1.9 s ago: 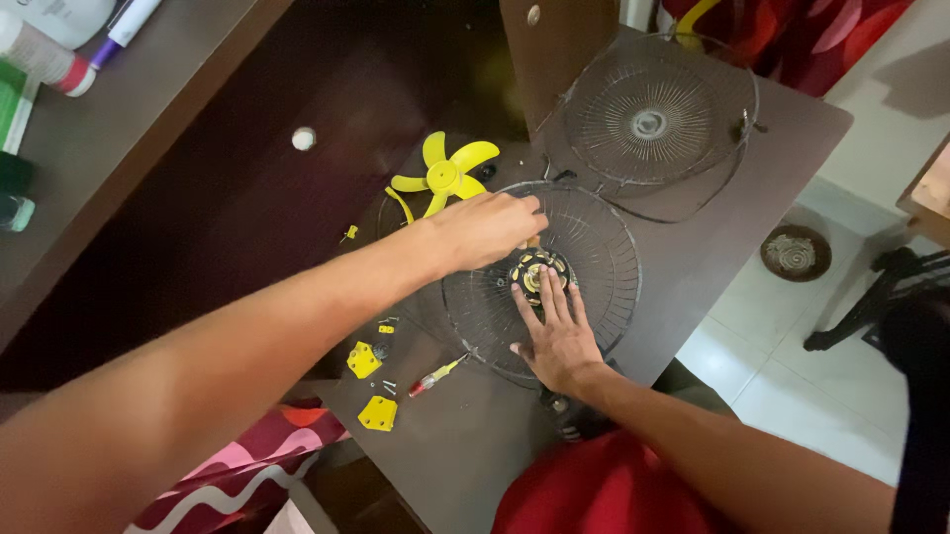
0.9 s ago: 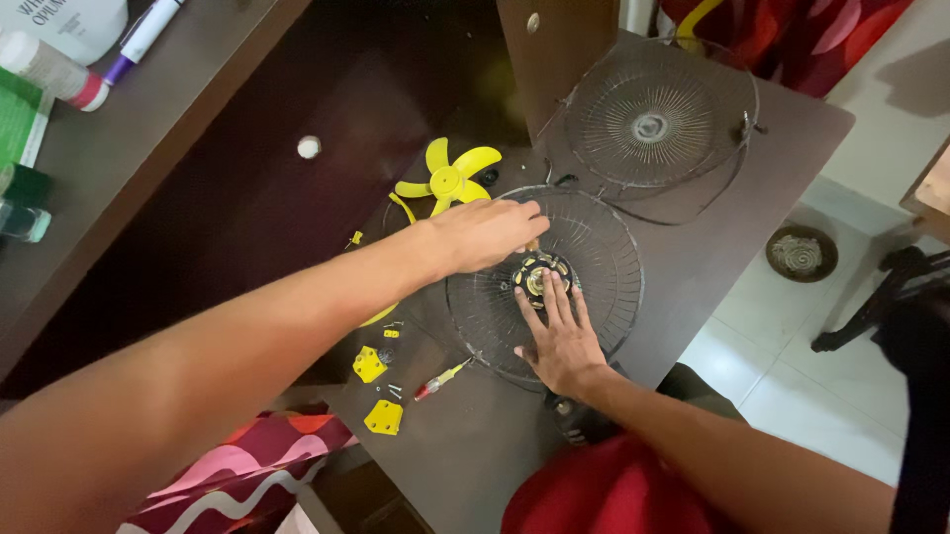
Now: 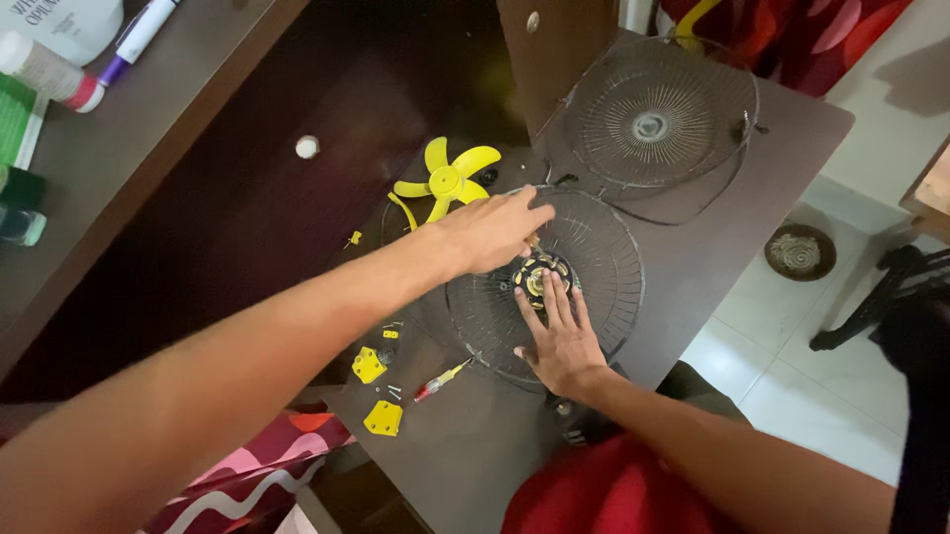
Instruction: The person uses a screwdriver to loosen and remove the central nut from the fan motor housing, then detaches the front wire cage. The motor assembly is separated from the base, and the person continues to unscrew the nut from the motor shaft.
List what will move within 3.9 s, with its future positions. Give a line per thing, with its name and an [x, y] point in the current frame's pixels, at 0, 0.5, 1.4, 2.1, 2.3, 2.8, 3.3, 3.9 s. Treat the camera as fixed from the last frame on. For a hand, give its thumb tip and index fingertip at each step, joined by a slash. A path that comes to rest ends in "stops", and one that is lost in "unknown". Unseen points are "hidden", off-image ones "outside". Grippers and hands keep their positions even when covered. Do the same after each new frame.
left hand: [522, 252]/[534, 226] [526, 246]/[535, 239] [540, 243]/[540, 234] [531, 247]/[554, 234] [539, 246]/[550, 233] [533, 242]/[537, 229] [533, 249]/[552, 236] [530, 249]/[535, 238]

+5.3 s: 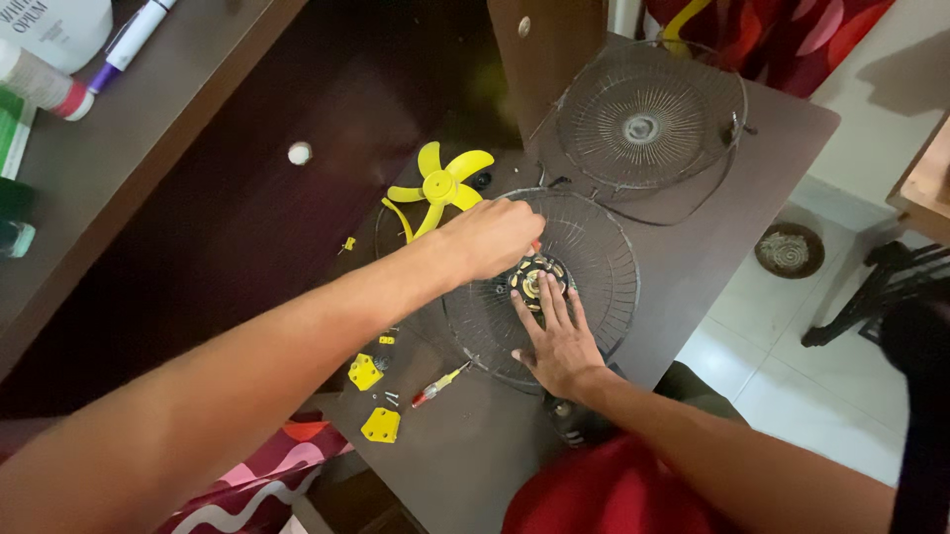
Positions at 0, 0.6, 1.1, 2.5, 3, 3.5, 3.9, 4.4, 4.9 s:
left hand: [529, 248]/[521, 241] [526, 244]/[539, 215] [527, 247]/[523, 229] [531, 254]/[514, 242] [531, 253]/[524, 228] [526, 250]/[542, 239] [527, 251]/[527, 241] [532, 250]/[517, 239] [529, 245]/[535, 222]

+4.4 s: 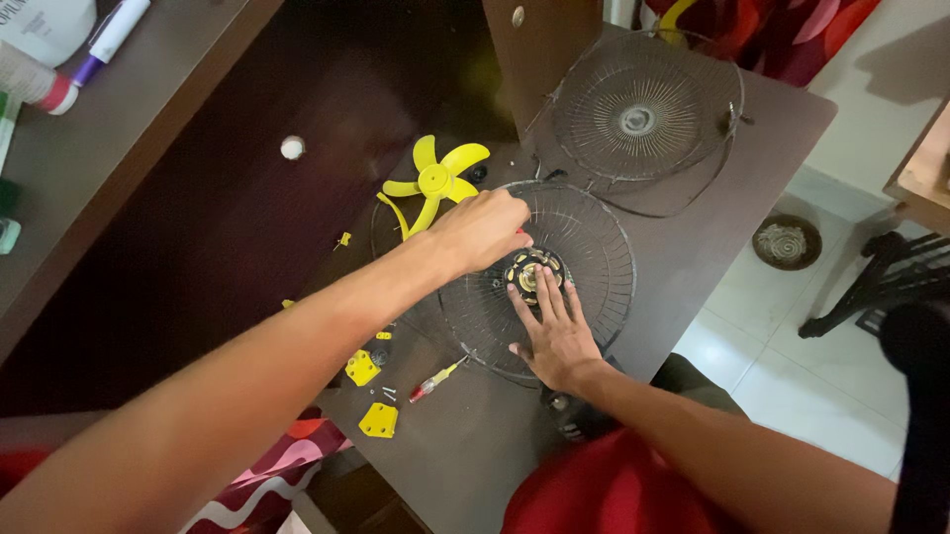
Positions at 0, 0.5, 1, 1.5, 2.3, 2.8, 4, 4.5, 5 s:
orange-handled screwdriver: [525, 239] [527, 237] [529, 234] [536, 242] [532, 238] [534, 236] [527, 228] [530, 230] [525, 218]
left hand: [527, 244]/[511, 234] [523, 239]/[529, 216] [533, 238]/[522, 220] [540, 242]/[528, 223] [532, 237]/[531, 214] [539, 231]/[538, 195] [527, 236]/[534, 207] [533, 231]/[532, 225] [526, 230]/[523, 213]

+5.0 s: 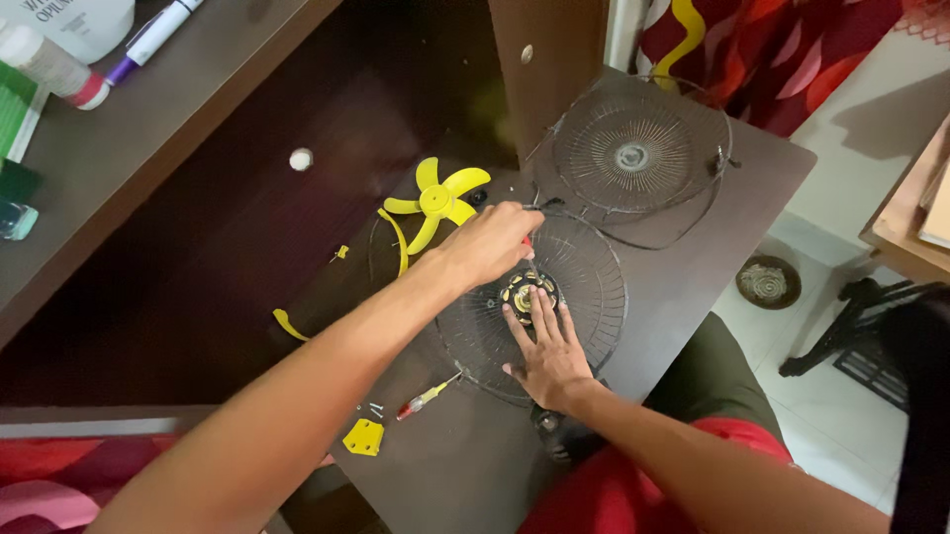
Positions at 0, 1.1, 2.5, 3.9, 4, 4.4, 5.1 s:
left hand: [528, 253]/[526, 237] [546, 247]/[533, 230] [545, 255]/[535, 206] [534, 252]/[532, 234] [537, 250]/[524, 237] [545, 254]/[537, 215] [539, 244]/[516, 235]

